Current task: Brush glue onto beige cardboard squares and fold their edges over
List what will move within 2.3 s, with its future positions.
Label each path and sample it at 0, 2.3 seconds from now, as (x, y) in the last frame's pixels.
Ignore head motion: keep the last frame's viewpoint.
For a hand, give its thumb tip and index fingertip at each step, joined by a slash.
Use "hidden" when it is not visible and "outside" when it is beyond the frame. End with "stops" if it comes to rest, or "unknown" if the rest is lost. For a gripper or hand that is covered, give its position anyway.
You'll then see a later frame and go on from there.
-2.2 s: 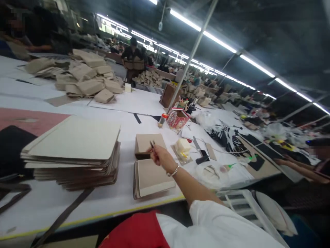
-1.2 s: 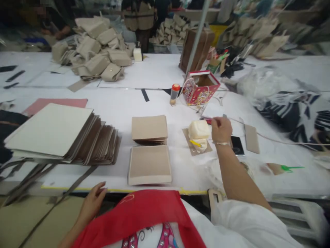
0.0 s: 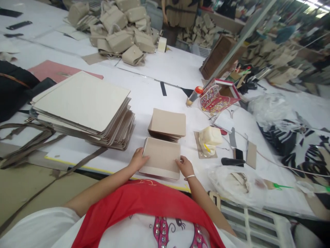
left hand: (148, 156)/(145, 149) outside
right hand: (177, 160)/(177, 157) (89, 184)/(95, 184)

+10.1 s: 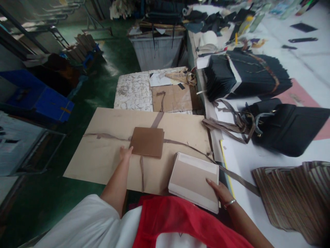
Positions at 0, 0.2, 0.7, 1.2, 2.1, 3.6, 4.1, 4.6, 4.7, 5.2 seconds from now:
stack of beige panels with folded edges: (195, 182) (195, 182) (194, 183) (196, 183) (192, 181) (145, 141) (162, 137) stops

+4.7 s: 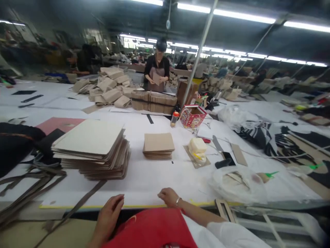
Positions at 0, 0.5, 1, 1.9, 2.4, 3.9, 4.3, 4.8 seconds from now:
yellow glue brush: (197, 156) (195, 155) hidden hidden hidden (183, 138) (178, 129) (190, 142)
cream square panel: (90, 136) (90, 136) (90, 136) (90, 136) (92, 135) (163, 180) (161, 182) (161, 182)
left hand: (121, 200)/(122, 197) (166, 168)/(164, 166) (164, 168)/(163, 167) (128, 152)/(128, 142) (107, 146)/(108, 141) (168, 178)/(169, 167) (153, 149)/(155, 143) (153, 147)/(153, 144)
right hand: (157, 195)/(158, 200) (199, 160)/(201, 156) unknown

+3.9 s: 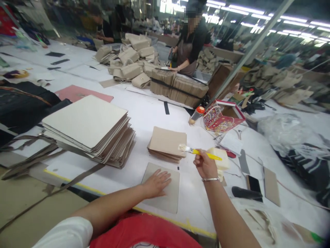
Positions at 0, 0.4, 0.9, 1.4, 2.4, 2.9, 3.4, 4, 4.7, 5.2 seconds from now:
yellow glue brush: (202, 153) (199, 137) (212, 160) (197, 160) (239, 182) (227, 172) stops
beige cardboard sheet: (168, 141) (168, 141) (168, 141) (170, 139) (173, 141) (173, 141) (175, 140) (177, 131) (176, 115) (169, 114)
left hand: (167, 194)/(172, 180) (158, 151)/(163, 145) (159, 150)/(160, 145) (162, 148)/(161, 143) (159, 151)/(160, 143) (160, 150)/(160, 142) (160, 148)/(160, 141) (161, 141)/(160, 136) (157, 124)/(157, 119) (151, 120)/(150, 118)
right hand: (199, 150)/(197, 151) (197, 134)/(194, 134) (209, 155)/(207, 151) (192, 159)/(192, 156) (235, 176)/(229, 182) (223, 169)/(232, 173) (202, 167)/(201, 171) (191, 155)/(187, 152) (196, 154)/(194, 150) (191, 153)/(191, 152)

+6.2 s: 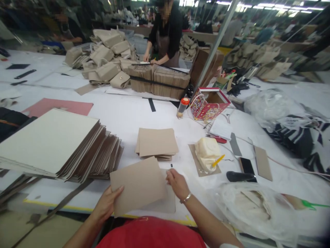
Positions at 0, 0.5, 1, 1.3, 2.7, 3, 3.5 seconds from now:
beige cardboard sheet: (139, 185) (139, 186) (142, 182) (143, 179) hidden (150, 195) (158, 189)
beige cardboard sheet: hidden hidden hidden hidden (137, 202) (141, 213) (131, 193)
left hand: (124, 189)/(125, 181) (125, 184)/(130, 179) (127, 176)/(132, 176) (126, 172)/(132, 173) (128, 184)/(134, 184) (128, 184)/(135, 184) (130, 181)/(137, 181)
right hand: (168, 173)/(167, 177) (179, 154)/(175, 149) (180, 160)/(174, 154) (174, 196)/(164, 191) unknown

